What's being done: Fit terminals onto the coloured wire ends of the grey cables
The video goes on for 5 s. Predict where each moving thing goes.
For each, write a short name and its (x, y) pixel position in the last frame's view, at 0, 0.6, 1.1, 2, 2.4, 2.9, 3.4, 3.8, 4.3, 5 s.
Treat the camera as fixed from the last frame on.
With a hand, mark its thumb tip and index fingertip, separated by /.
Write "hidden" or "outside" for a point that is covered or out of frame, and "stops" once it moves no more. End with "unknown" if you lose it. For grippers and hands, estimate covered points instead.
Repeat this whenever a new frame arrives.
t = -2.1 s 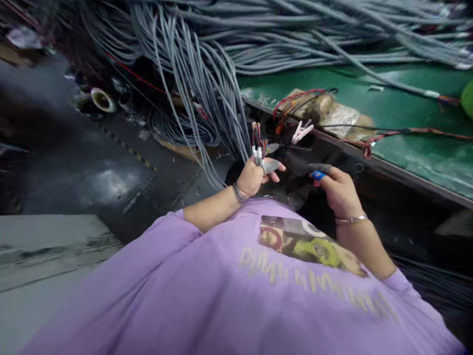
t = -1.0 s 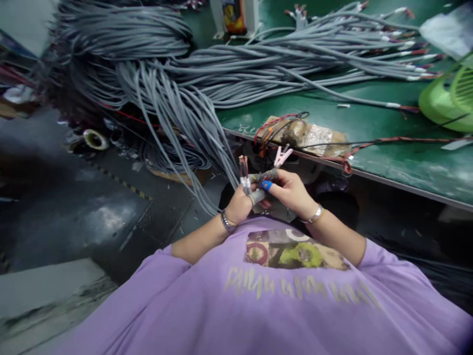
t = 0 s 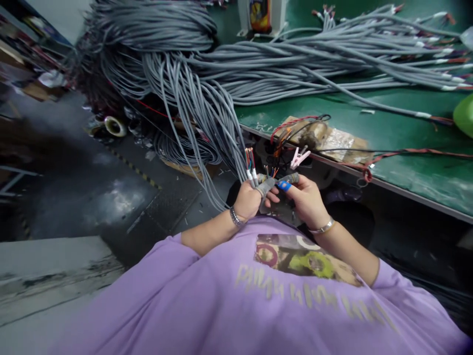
right hand: (279, 184)/(284, 186) (274, 178)/(278, 180) (276, 174)/(281, 180) (276, 176)/(281, 180) (279, 174)/(281, 180) (275, 180)/(278, 181) (274, 176)/(279, 180) (273, 171)/(279, 178) (279, 176)/(279, 180) (275, 179)/(283, 185)

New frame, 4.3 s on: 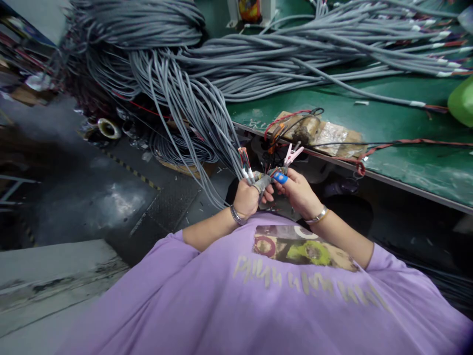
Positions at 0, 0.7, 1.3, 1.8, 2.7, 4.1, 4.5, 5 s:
bunch of grey cables with coloured wire ends: (250, 177) (246, 176) (249, 178) (248, 176) (251, 176) (255, 169) (260, 164) (263, 164)
left hand: (274, 176)/(267, 185) (271, 172)/(264, 182) (274, 175)/(267, 185) (272, 172)/(267, 182) (274, 175)/(266, 183) (280, 179)/(270, 186) (284, 177)/(272, 180) (286, 174)/(276, 180)
right hand: (274, 174)/(274, 177) (269, 177)/(277, 182) (270, 174)/(276, 177) (273, 176)/(281, 179) (283, 168)/(284, 174) (306, 146)/(291, 164) (304, 135)/(287, 153) (310, 135)/(287, 155)

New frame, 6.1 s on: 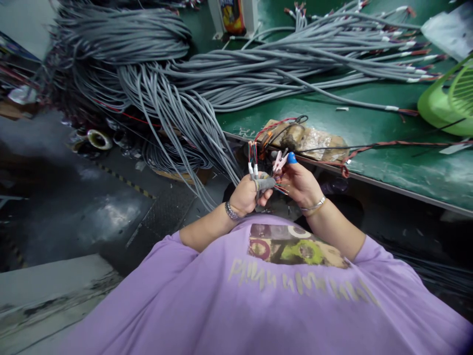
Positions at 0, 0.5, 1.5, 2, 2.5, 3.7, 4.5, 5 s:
bunch of grey cables with coloured wire ends: (253, 173) (254, 174) (252, 176) (253, 177) (243, 178) (250, 183) (251, 184) (246, 183)
left hand: (278, 180)/(269, 187) (279, 182)/(269, 189) (277, 180)/(266, 189) (279, 181)/(267, 190) (268, 179)/(260, 186) (274, 184)/(265, 193) (275, 184)/(267, 193) (270, 183)/(262, 192)
right hand: (287, 148)/(279, 160) (287, 148)/(277, 157) (291, 146)/(275, 161) (293, 143)/(275, 158) (285, 149)/(277, 159) (289, 165)/(277, 178) (272, 184)/(277, 184) (274, 179)/(273, 181)

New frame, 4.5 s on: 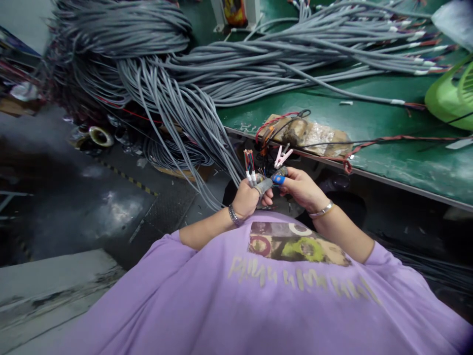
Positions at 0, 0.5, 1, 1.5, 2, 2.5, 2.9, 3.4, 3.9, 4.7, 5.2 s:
right hand: (274, 180)/(278, 179) (276, 175)/(275, 176) (269, 174)/(272, 175) (270, 176)/(274, 176) (273, 179)/(271, 172) (268, 178)/(274, 171) (267, 180)/(273, 171) (270, 174)/(273, 167) (293, 140)/(279, 157) (301, 139)/(278, 157) (296, 139)/(278, 156)

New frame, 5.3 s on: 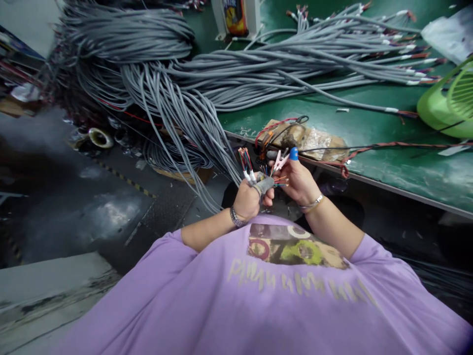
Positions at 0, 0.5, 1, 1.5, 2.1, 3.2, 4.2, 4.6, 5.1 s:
bunch of grey cables with coloured wire ends: (251, 177) (251, 180) (259, 186) (250, 182) (245, 183) (250, 176) stops
left hand: (276, 178)/(268, 186) (276, 180)/(268, 187) (280, 191)/(272, 199) (275, 179)/(267, 187) (270, 180)/(264, 188) (277, 179)/(270, 186) (276, 184)/(269, 191) (277, 178)/(270, 186) (278, 180)/(270, 187)
right hand: (294, 143)/(275, 160) (297, 143)/(276, 160) (271, 184)/(273, 185) (274, 181)/(276, 181) (265, 177)/(270, 181) (294, 145)/(278, 163) (291, 146)/(276, 162) (289, 147)/(277, 160) (294, 145)/(277, 157)

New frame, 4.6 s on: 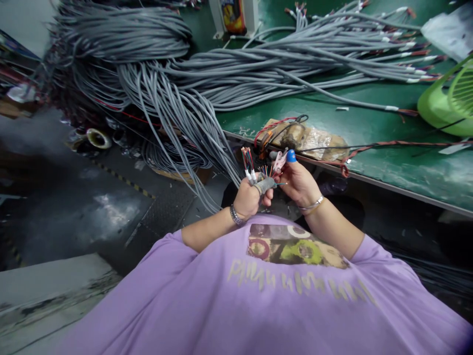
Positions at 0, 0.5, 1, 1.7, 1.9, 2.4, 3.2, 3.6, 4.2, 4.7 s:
right hand: (288, 146)/(277, 159) (293, 144)/(277, 157) (288, 149)/(279, 159) (294, 144)/(278, 162) (292, 143)/(277, 162) (290, 144)/(279, 159) (302, 142)/(279, 159) (287, 146)/(276, 158) (294, 140)/(275, 157) (297, 147)/(276, 163)

